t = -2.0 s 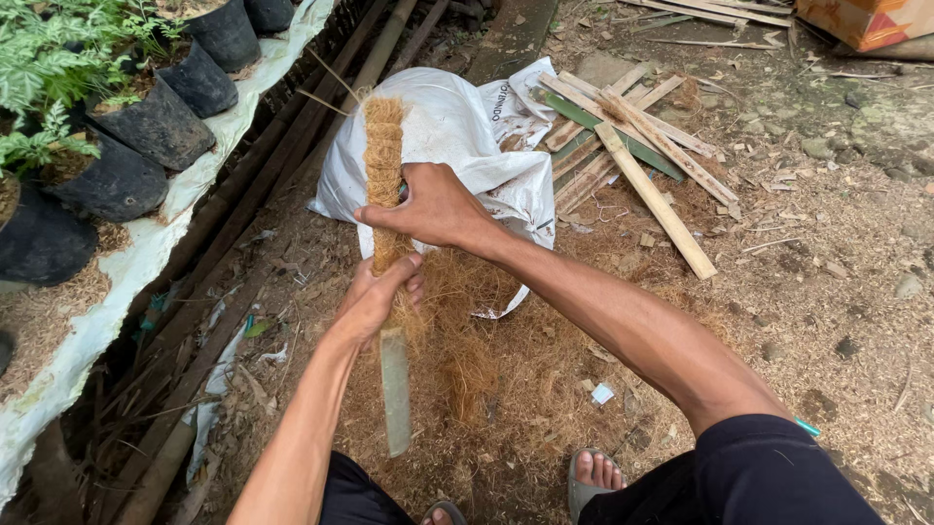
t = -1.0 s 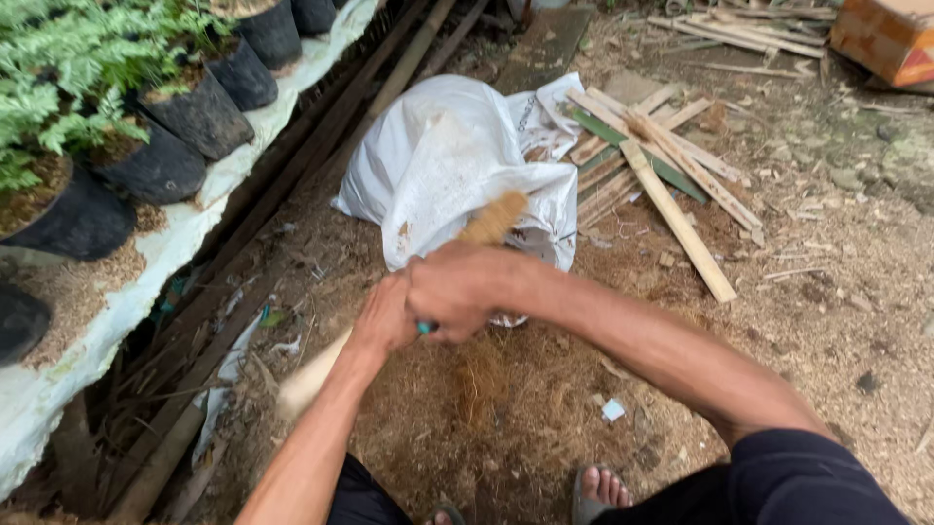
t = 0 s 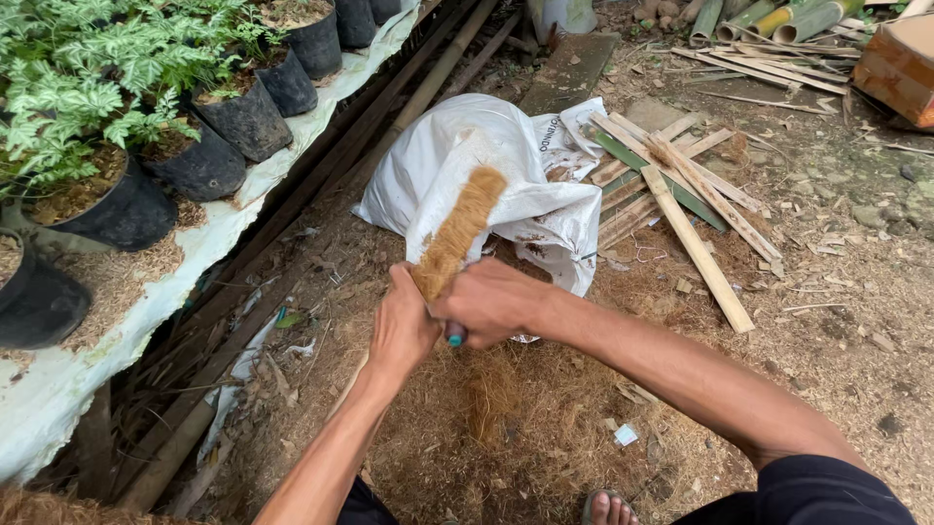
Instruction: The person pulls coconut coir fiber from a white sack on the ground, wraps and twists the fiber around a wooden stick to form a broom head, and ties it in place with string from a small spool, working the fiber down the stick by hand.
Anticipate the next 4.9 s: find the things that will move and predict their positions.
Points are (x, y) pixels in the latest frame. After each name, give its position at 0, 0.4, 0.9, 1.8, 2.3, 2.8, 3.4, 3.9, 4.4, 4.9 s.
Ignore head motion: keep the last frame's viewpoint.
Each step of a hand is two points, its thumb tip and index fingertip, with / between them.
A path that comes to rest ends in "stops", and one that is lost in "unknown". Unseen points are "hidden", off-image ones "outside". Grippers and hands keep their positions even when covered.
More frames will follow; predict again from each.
bamboo stick wrapped in coir: (420, 289) (452, 339) (413, 281) (378, 281) (391, 261) (431, 248) (419, 267) (399, 269) (422, 265) (426, 296)
small dark string spool with teal core: (455, 335) (466, 285) (507, 223) (462, 310) (442, 310) (477, 249) (483, 247) (484, 258) (467, 245) (475, 256)
left hand: (416, 309)/(410, 272) (471, 317)/(484, 317) (462, 297)/(436, 278) (407, 288)/(408, 263) (405, 269)/(380, 239) (394, 246)/(418, 236) (435, 279)/(438, 256) (419, 282)/(420, 250) (424, 269)/(407, 218) (427, 282)/(460, 259)
right hand: (469, 322)/(463, 321) (463, 317)/(486, 311) (468, 224)/(490, 244) (440, 321)/(450, 316) (424, 322)/(442, 322) (452, 269)/(470, 270) (444, 279)/(470, 268) (450, 267)/(473, 287) (432, 272)/(460, 270) (442, 295)/(470, 282)

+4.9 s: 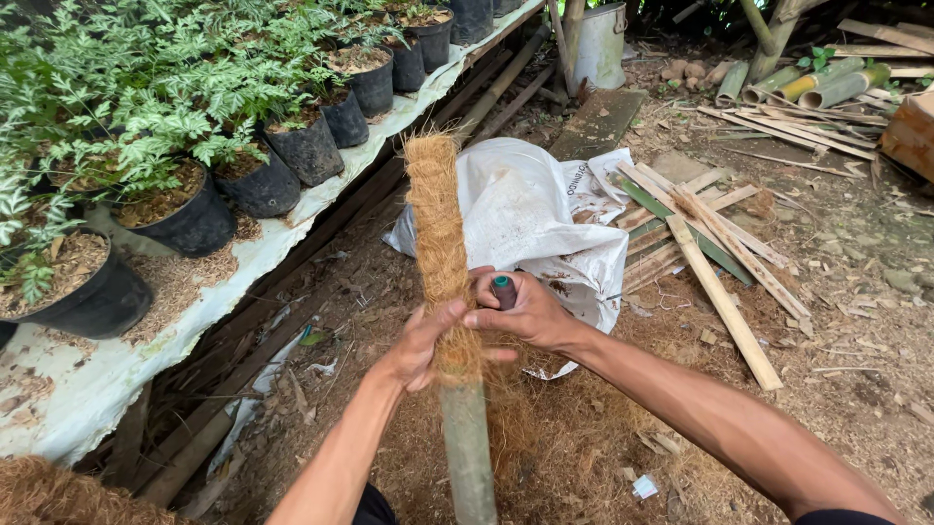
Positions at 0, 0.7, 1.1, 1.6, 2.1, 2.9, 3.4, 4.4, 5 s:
bamboo stick wrapped in coir: (452, 324) (446, 310) (444, 305) (431, 300) (470, 360) (477, 323) (485, 333) (442, 309) (461, 342)
small dark string spool with teal core: (504, 289) (505, 272) (525, 274) (511, 330) hidden hidden hidden (528, 269) (461, 418)
left hand: (456, 310)/(487, 291) (467, 312)/(473, 272) (466, 308)/(471, 272) (458, 303)/(463, 283) (490, 378)/(492, 335) (499, 316)/(500, 304) (518, 318)/(513, 297) (472, 324)/(469, 324) (467, 332)/(478, 344)
right hand: (468, 324)/(497, 314) (488, 289)/(494, 296) (495, 287)/(498, 295) (478, 347)/(526, 347) (534, 314)/(562, 313) (524, 336)/(533, 335) (530, 309)/(534, 314) (498, 303)/(525, 289) (480, 410)/(491, 400)

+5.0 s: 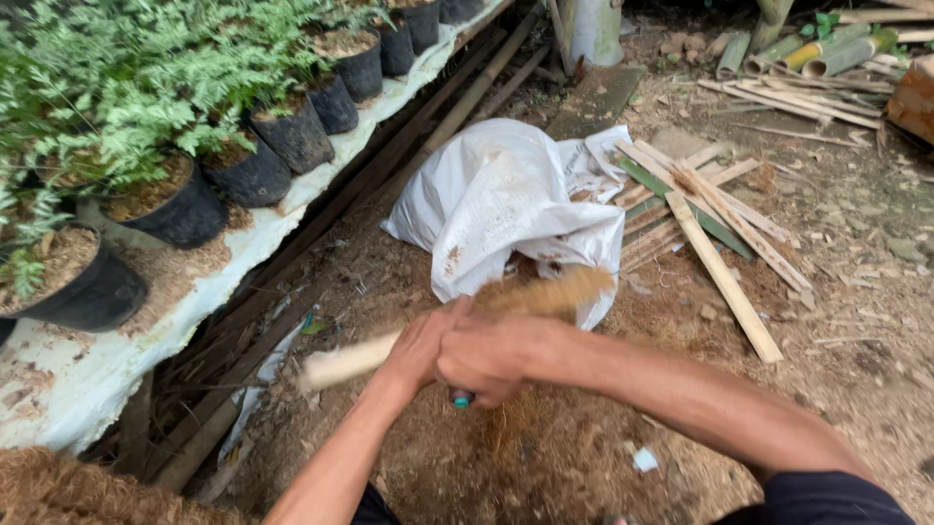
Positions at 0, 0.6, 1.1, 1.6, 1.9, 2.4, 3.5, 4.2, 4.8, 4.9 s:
bamboo stick wrapped in coir: (460, 324) (510, 361) (402, 278) (424, 273) (465, 266) (548, 356) (522, 476) (556, 449) (531, 448) (528, 447)
small dark string spool with teal core: (461, 397) (518, 281) (486, 294) (462, 333) (511, 313) (634, 382) (617, 497) (611, 478) stops
left hand: (466, 314)/(478, 325) (494, 380)/(497, 333) (418, 287)/(428, 262) (429, 289)/(439, 253) (476, 280)/(468, 270) (563, 373)/(566, 376) (546, 488)/(522, 451) (578, 452)/(548, 423) (552, 464)/(556, 444) (548, 458)/(551, 442)
right hand: (480, 389)/(490, 379) (496, 325)/(515, 323) (461, 304)/(485, 309) (438, 336)/(460, 333) (477, 314)/(502, 317) (581, 401)/(606, 409) (599, 522)/(595, 506) (631, 494)/(636, 481) (492, 336)/(483, 301) (507, 317)/(516, 331)

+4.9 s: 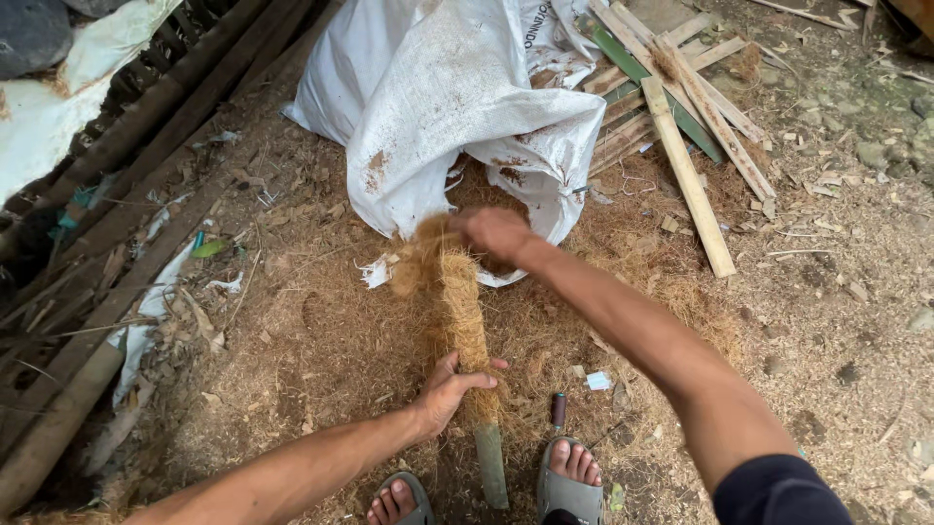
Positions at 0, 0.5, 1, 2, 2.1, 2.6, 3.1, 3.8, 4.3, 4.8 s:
bamboo stick wrapped in coir: (474, 373) (477, 372) (469, 369) (462, 349) (463, 330) (464, 322) (456, 356) (462, 340) (483, 345) (475, 327)
loose clump of coir fiber: (435, 248) (488, 209) (522, 151) (527, 316) (513, 339) (507, 312) (553, 232) (572, 327) (506, 370) (493, 373)
left hand: (495, 386)/(499, 365) (498, 378)/(464, 344) (493, 372)/(451, 340) (492, 356)/(457, 324) (502, 346)/(479, 310) (499, 348)/(475, 324) (479, 342)/(471, 336) (474, 330)/(470, 311) (488, 319)/(475, 322) (487, 352)/(472, 320)
right hand: (452, 233)/(462, 247) (535, 181)/(531, 167) (557, 149)/(554, 125) (530, 320)/(512, 309) (531, 332)/(498, 330) (516, 301)/(493, 293) (570, 209)/(570, 193) (579, 314)/(576, 303) (506, 370)/(508, 376) (513, 395)/(507, 362)

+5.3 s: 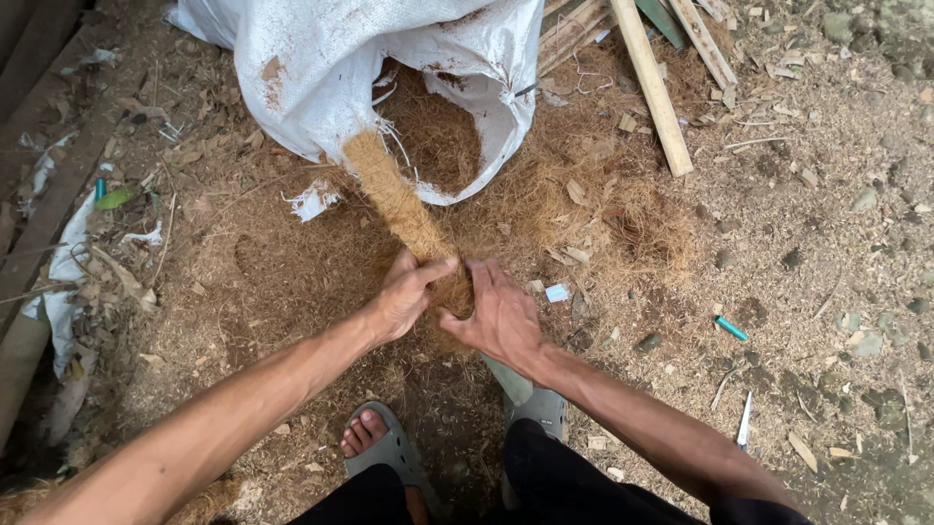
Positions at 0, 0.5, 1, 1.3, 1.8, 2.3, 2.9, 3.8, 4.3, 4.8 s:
bamboo stick wrapped in coir: (438, 265) (448, 259) (432, 305) (428, 308) (401, 299) (411, 261) (237, 78) (204, 140) (140, 154) (279, 222)
small dark string spool with teal core: hidden hidden hidden hidden hidden (477, 305) (750, 269) outside outside outside
loose clump of coir fiber: (454, 296) (465, 282) (456, 294) (451, 301) (442, 314) (429, 263) (234, 43) (173, 101) (116, 121) (292, 195)
left hand: (448, 267)/(429, 253) (429, 243)/(415, 227) (447, 311)/(508, 289) (442, 308)/(492, 270) (397, 306)/(424, 273) (378, 280)/(412, 230) (278, 102)/(271, 67) (52, 115)/(202, 75) (175, 147)/(198, 131) (304, 253)/(328, 187)
right hand: (445, 310)/(475, 254) (464, 294)/(485, 265) (459, 317)/(470, 326) (470, 332)/(483, 326) (502, 256)/(487, 266) (472, 312)/(477, 294) (686, 282)/(714, 279) outside (513, 25)/(528, 17) outside

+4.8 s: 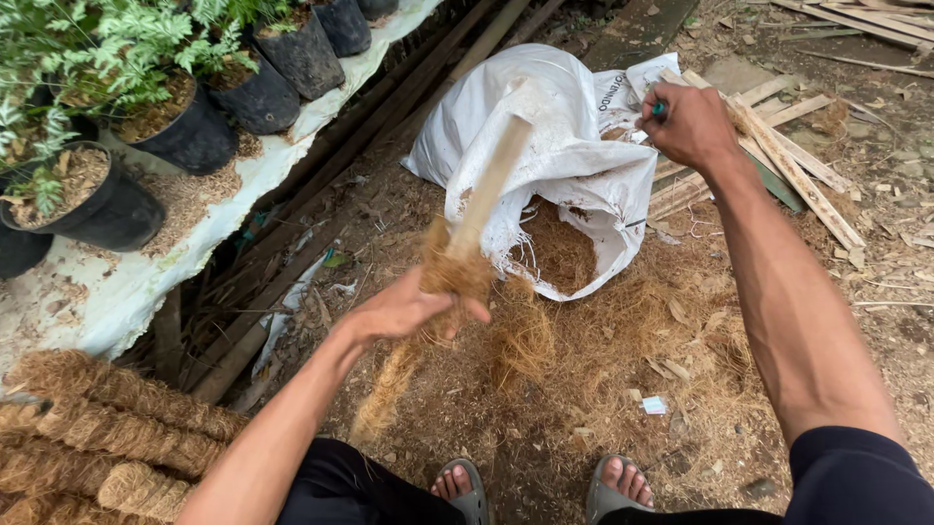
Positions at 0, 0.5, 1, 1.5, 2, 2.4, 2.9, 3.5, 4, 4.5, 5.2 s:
bamboo stick wrapped in coir: (442, 284) (474, 335) (454, 330) (405, 257) (412, 262) (493, 347) (481, 377) (462, 371) (458, 341) (474, 307) (440, 271)
small dark string spool with teal core: (658, 109) (610, 35) (558, 56) (599, 178) (624, 252) (600, 193) (537, 212) (537, 209) (563, 175) (557, 210) (548, 255)
loose clump of coir fiber: (455, 268) (518, 324) (504, 314) (411, 230) (412, 247) (500, 349) (511, 385) (494, 383) (493, 334) (487, 292) (444, 269)
left hand: (453, 308)/(478, 268) (499, 340)/(504, 273) (463, 336)/(474, 268) (450, 245)/(446, 246) (434, 283)/(428, 227) (518, 375)/(500, 318) (520, 357)/(504, 345) (508, 393)/(503, 358) (471, 360)/(477, 305) (484, 322)/(483, 274) (468, 288)/(465, 266)
right hand: (643, 123)/(643, 121) (621, 40)/(626, 34) (571, 13)/(560, 23) (467, 457)/(495, 444) (585, 264)/(602, 271) (572, 206)/(582, 202) (531, 210)/(530, 207) (535, 211)/(533, 203) (553, 180)/(554, 174) (438, 357)/(462, 355) (511, 263)/(538, 269)

